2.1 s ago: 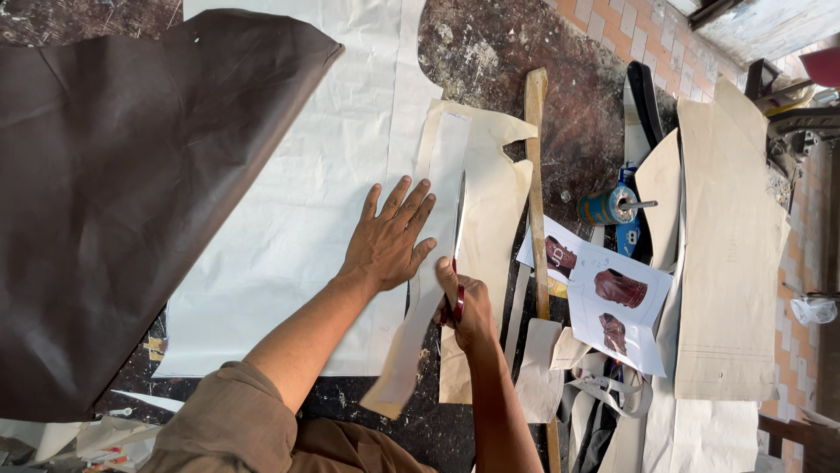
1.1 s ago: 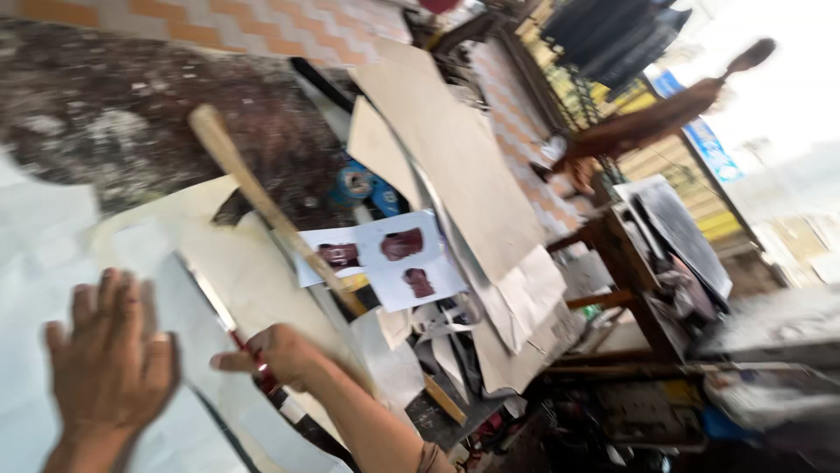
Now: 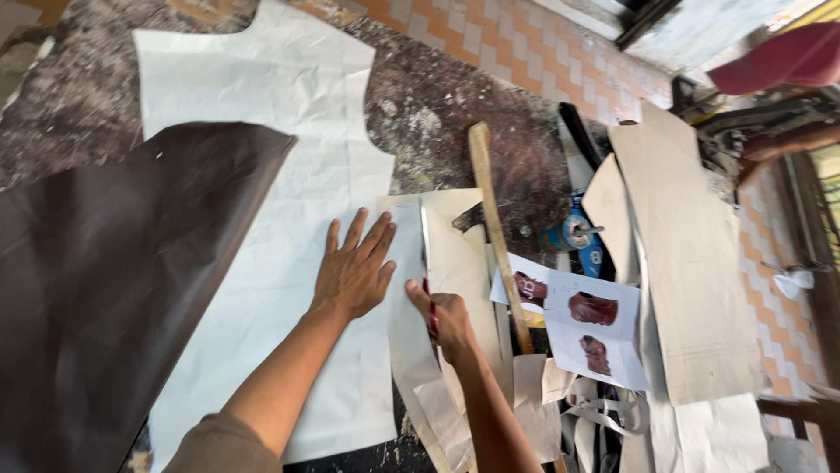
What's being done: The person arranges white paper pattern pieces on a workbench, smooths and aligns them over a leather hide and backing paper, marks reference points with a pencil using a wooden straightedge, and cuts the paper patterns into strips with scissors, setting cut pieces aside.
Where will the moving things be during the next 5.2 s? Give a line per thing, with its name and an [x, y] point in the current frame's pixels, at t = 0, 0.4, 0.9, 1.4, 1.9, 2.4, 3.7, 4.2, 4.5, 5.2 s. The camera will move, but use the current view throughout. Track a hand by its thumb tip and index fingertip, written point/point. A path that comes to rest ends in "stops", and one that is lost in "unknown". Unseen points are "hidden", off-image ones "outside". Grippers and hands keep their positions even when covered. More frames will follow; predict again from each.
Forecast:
red-handled scissors: [427, 282] [437, 273] [511, 430] [511, 430] [511, 430] [512, 426] outside outside outside outside
long white and beige paper strip: [412, 328] [415, 315] [437, 382] [432, 368] [430, 351] [432, 366] [426, 389] [426, 395] [426, 392] [427, 403]
left hand: [390, 266]/[388, 228] [400, 266]/[400, 223] [427, 364]/[435, 315] [432, 420]/[447, 365] [428, 278]/[430, 232] [427, 294]/[442, 246] outside outside outside outside/[436, 471]
right hand: [412, 287]/[430, 322] [416, 297]/[445, 323] outside/[512, 466] outside/[443, 465] outside/[438, 461] outside outside outside outside outside

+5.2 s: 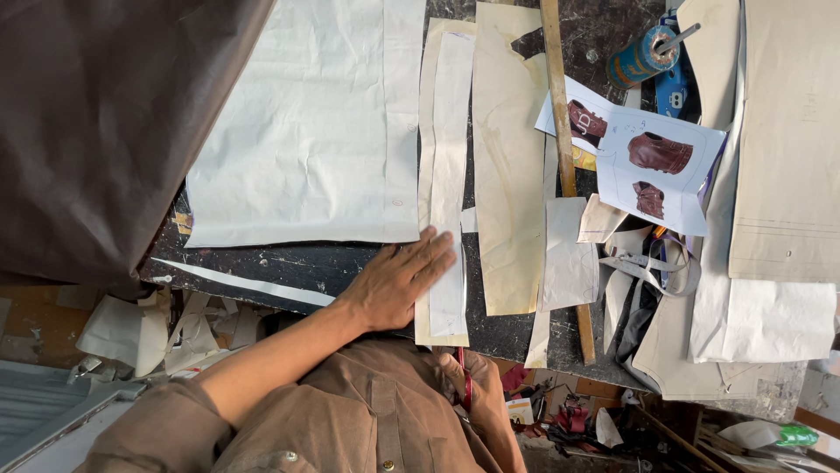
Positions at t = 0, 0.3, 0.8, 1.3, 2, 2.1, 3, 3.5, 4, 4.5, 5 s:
red-handled scissors: [462, 361] [468, 371] [471, 374] [470, 323] [468, 258] [467, 254] [476, 233] [527, 228] stops
long white and beige paper strip: [445, 184] [444, 195] [445, 207] [442, 217] [441, 233] [441, 232] [445, 240] [448, 223] [459, 217] [444, 207] [345, 181]
left hand: [415, 283]/[450, 256] [425, 284]/[445, 260] [426, 300]/[448, 273] [430, 313]/[448, 282] [433, 333]/[449, 297] [433, 334]/[449, 298] [425, 344]/[449, 304] [439, 304]/[464, 279] [445, 241]/[438, 268] [468, 148]/[474, 136] [325, 151]/[337, 121]
right hand: [442, 353]/[442, 375] [446, 349]/[440, 361] [451, 352]/[447, 361] [446, 349]/[442, 355] [451, 330]/[444, 332] [451, 327]/[445, 329] [452, 299]/[448, 301] [463, 309]/[476, 288] [472, 316]/[476, 290] [443, 285]/[448, 257] [506, 264]/[536, 243]

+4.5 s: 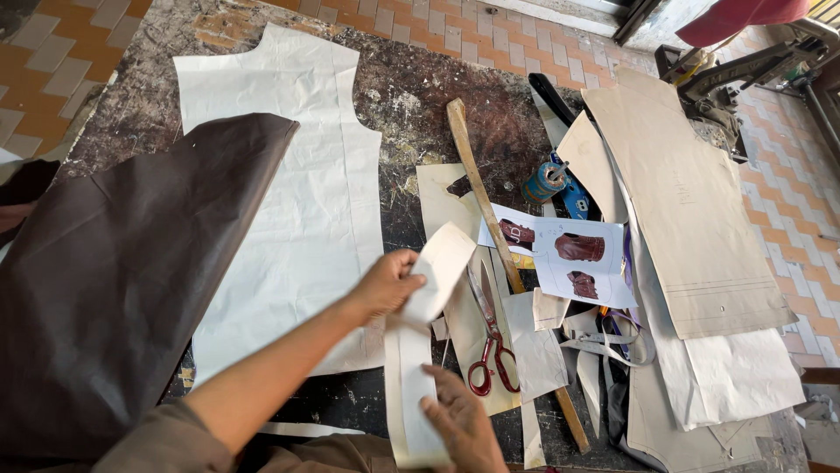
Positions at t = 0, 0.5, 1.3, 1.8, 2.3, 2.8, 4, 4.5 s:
red-handled scissors: [492, 332] [489, 329] [484, 352] [438, 393] [439, 387] [437, 360] [460, 246] [460, 246]
long white and beige paper strip: [415, 328] [330, 320] [265, 319] [261, 320] [320, 303] [326, 302] [418, 255] [410, 242]
left hand: [426, 278]/[429, 268] [312, 298]/[320, 273] [296, 347]/[329, 312] [309, 349]/[325, 328] [380, 312]/[382, 305] [383, 311]/[387, 304] [378, 328]/[384, 281] [335, 325]/[331, 318]
right hand: [425, 399]/[427, 372] [480, 369]/[502, 345] [473, 389]/[472, 392] [434, 434]/[439, 442] [444, 415]/[446, 445] [438, 388]/[446, 414] [424, 263]/[443, 253] [410, 232]/[424, 220]

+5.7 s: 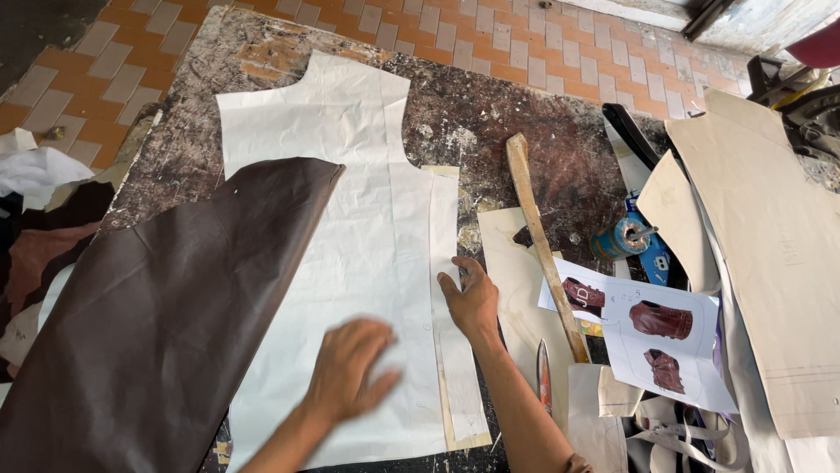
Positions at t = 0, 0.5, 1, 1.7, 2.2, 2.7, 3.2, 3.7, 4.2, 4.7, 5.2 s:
yellow utility knife: hidden hidden hidden hidden hidden hidden hidden [742, 365] [675, 307] [471, 173] [487, 178]
left hand: [398, 370]/[390, 343] [429, 211]/[431, 178] [433, 211]/[433, 180] [434, 223]/[432, 187] [431, 229]/[429, 192] [437, 228]/[439, 192] [437, 224]/[439, 185] [435, 221]/[436, 181] [432, 222]/[433, 183] stops
right hand: [441, 277]/[457, 263] [441, 275]/[458, 260] [442, 274]/[459, 260] [452, 336]/[466, 311] [453, 419]/[462, 396] [454, 449]/[467, 405] [715, 396]/[729, 381] [727, 340]/[748, 329] [639, 289]/[653, 278] [440, 156]/[439, 149] [460, 162]/[458, 157]

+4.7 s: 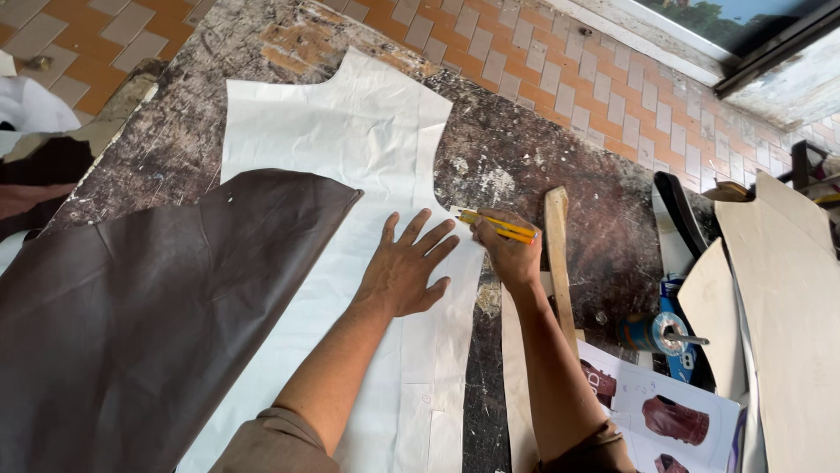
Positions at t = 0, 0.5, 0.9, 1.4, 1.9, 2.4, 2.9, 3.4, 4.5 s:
long white and beige paper strip: [454, 348] [454, 348] [454, 348] [454, 348] [449, 375] [457, 432] [531, 462] outside [388, 471]
yellow utility knife: [501, 227] [517, 234] [489, 224] [529, 269] stops
left hand: [447, 280]/[454, 236] [445, 283]/[453, 238] [447, 280]/[456, 236] [455, 275]/[462, 228] outside outside outside outside outside
right hand: [477, 213]/[475, 203] [496, 222]/[494, 213] [468, 214]/[470, 202] [540, 385]/[567, 356] outside outside outside outside outside

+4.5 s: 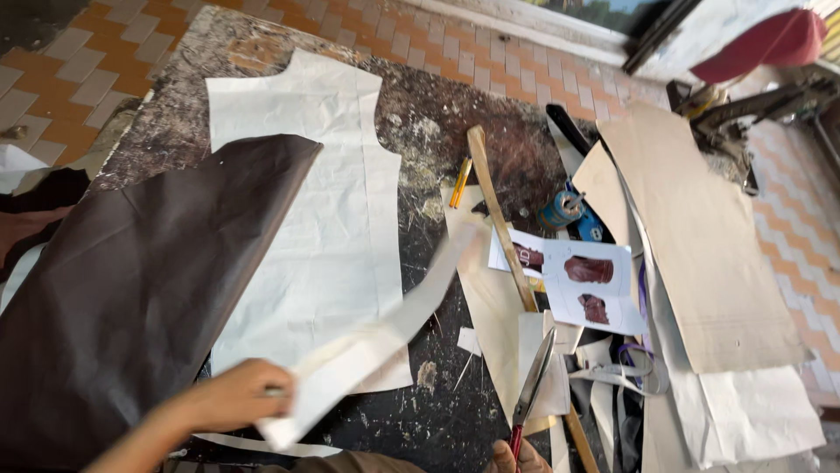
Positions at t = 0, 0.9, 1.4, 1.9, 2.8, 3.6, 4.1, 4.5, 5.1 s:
red-handled scissors: [525, 401] [472, 471] [456, 438] [452, 431] [452, 411] [512, 374] stops
long white and beige paper strip: [381, 339] [304, 343] [285, 354] [283, 359] [303, 361] [331, 351] [406, 293] [440, 316] [440, 310]
left hand: [286, 407]/[281, 415] [434, 374]/[437, 369] [420, 371]/[418, 364] [420, 374]/[419, 369] [424, 372]/[424, 366] [387, 339]/[377, 343] [406, 250]/[393, 224] [364, 287]/[349, 240] [302, 395]/[292, 357]
right hand: [495, 427]/[492, 434] outside [444, 454]/outside [437, 452]/outside [433, 429]/[435, 454] [421, 381]/[445, 357] [411, 387]/[414, 381] [446, 380]/[452, 372] [543, 361]/[548, 362]

